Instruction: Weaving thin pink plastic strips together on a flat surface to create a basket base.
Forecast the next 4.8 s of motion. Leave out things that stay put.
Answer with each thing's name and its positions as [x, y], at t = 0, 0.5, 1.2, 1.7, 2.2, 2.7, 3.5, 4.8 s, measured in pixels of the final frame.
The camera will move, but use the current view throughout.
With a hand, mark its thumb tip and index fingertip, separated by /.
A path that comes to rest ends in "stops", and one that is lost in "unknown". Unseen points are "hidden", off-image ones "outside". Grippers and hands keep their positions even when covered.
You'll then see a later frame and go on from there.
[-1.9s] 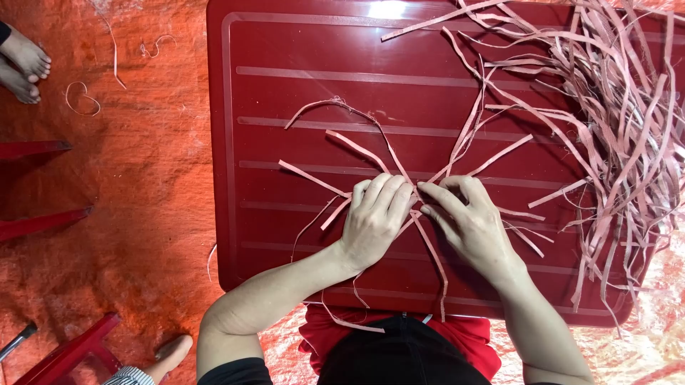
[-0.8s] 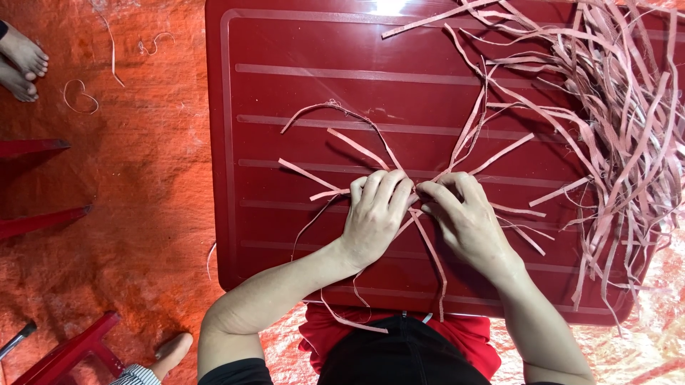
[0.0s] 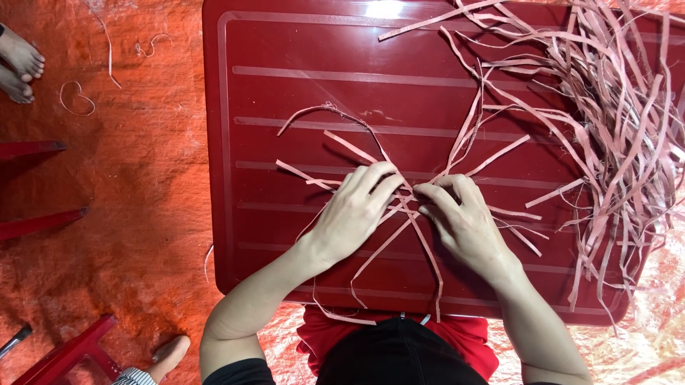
left hand: [392, 194]/[401, 179] [394, 200]/[394, 187] [401, 205]/[397, 188] [403, 208]/[400, 195] [400, 204]/[399, 198] [400, 202]/[400, 197] [402, 203]/[406, 187] [396, 203]/[403, 193]
right hand: [421, 207]/[417, 186] [421, 206]/[414, 188] [421, 205]/[414, 189] [420, 204]/[423, 198] stops

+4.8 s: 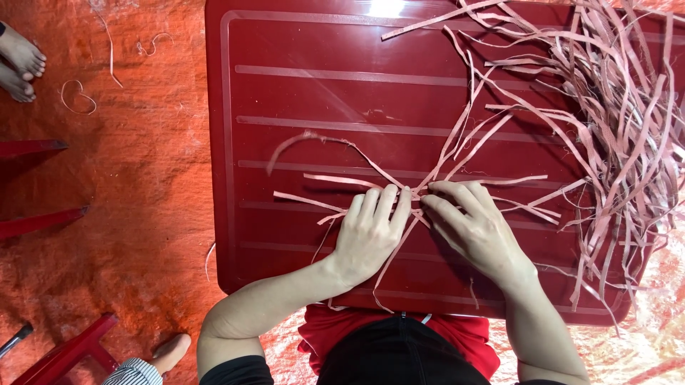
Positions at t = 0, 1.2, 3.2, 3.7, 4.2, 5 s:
single pink plastic strip: hidden hidden [444, 163] hidden hidden [507, 120]
left hand: [399, 203]/[405, 193] [405, 224]/[412, 205] [397, 213]/[410, 203] stops
right hand: [433, 210]/[424, 200] [438, 209]/[419, 204] [545, 182]/[539, 185] unknown

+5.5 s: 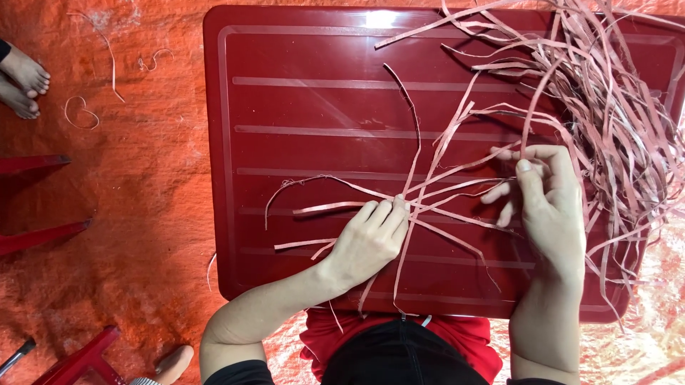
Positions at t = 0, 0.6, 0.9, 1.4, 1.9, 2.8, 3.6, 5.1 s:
single pink plastic strip: [530, 112] [519, 120] [506, 123] [497, 135] [503, 142] [430, 165] [431, 189] [421, 194]
left hand: [394, 212]/[405, 204] [396, 212]/[405, 205] [398, 212]/[405, 206] [395, 212]/[404, 207] [397, 213]/[405, 206] [400, 213]/[404, 208] [400, 210]/[403, 207] [404, 218]/[401, 185]
right hand: [525, 161]/[523, 161] [502, 171]/[499, 171] [493, 174]/[491, 172] [485, 194]/[479, 186] [487, 184]/[484, 179] [457, 178]/[447, 171] [459, 202]/[453, 196] [434, 205]/[432, 203]

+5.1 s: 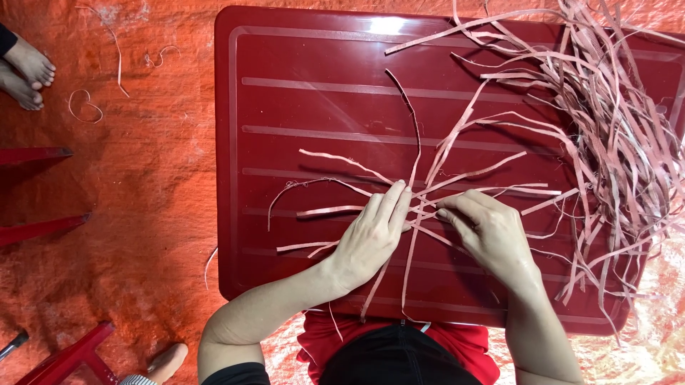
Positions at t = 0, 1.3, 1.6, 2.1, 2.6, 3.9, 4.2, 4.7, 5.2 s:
left hand: [408, 224]/[407, 190] [410, 221]/[409, 190] [410, 221]/[409, 188] [393, 224]/[409, 190] [389, 218]/[409, 192] [392, 215]/[408, 192] [395, 225]/[409, 192] stops
right hand: [438, 212]/[437, 209] [446, 217]/[437, 210] [440, 219]/[438, 210] [424, 228]/[428, 208] [425, 225]/[428, 206] [424, 227]/[430, 216] [424, 228]/[430, 216] [423, 228]/[429, 215] [418, 230]/[418, 201]

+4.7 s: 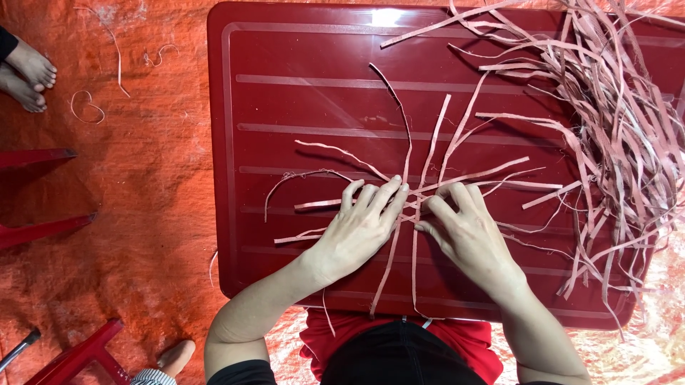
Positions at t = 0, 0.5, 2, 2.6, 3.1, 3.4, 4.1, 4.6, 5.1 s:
left hand: [391, 220]/[404, 188] [394, 224]/[406, 183] [396, 227]/[407, 178] [400, 229]/[403, 183] [409, 200]/[417, 184] [410, 198]/[417, 178] [406, 197]/[413, 192] [403, 197]/[415, 192] [407, 194]/[414, 186]
right hand: [421, 224]/[426, 211] [415, 226]/[415, 197] [417, 226]/[419, 189] [417, 227]/[429, 201] [417, 224]/[425, 196] [417, 223]/[421, 187] [432, 196]/[430, 165] [422, 200]/[420, 172] [419, 210]/[422, 201]

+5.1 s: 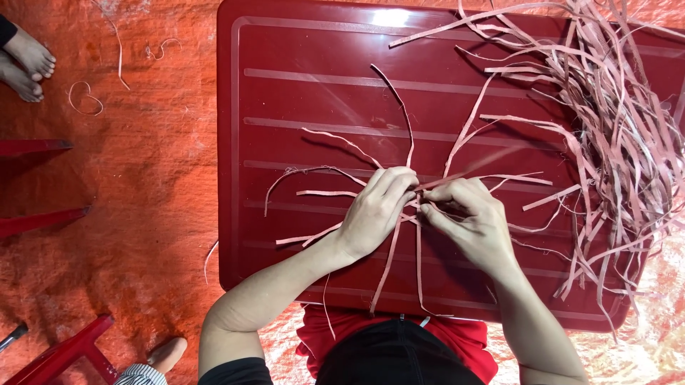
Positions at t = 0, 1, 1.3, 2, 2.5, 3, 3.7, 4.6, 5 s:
left hand: [413, 192]/[419, 184] [411, 206]/[414, 186] [399, 224]/[411, 196] [401, 225]/[404, 192] [404, 226]/[406, 188] [407, 228]/[411, 187] [406, 231]/[413, 182] stops
right hand: [424, 208]/[427, 199] [428, 200]/[429, 180] [430, 223]/[432, 214] [434, 241]/[432, 200] [435, 239]/[432, 191] [436, 238]/[432, 192] [436, 236]/[434, 195] [436, 229]/[432, 212] [432, 225]/[429, 214]

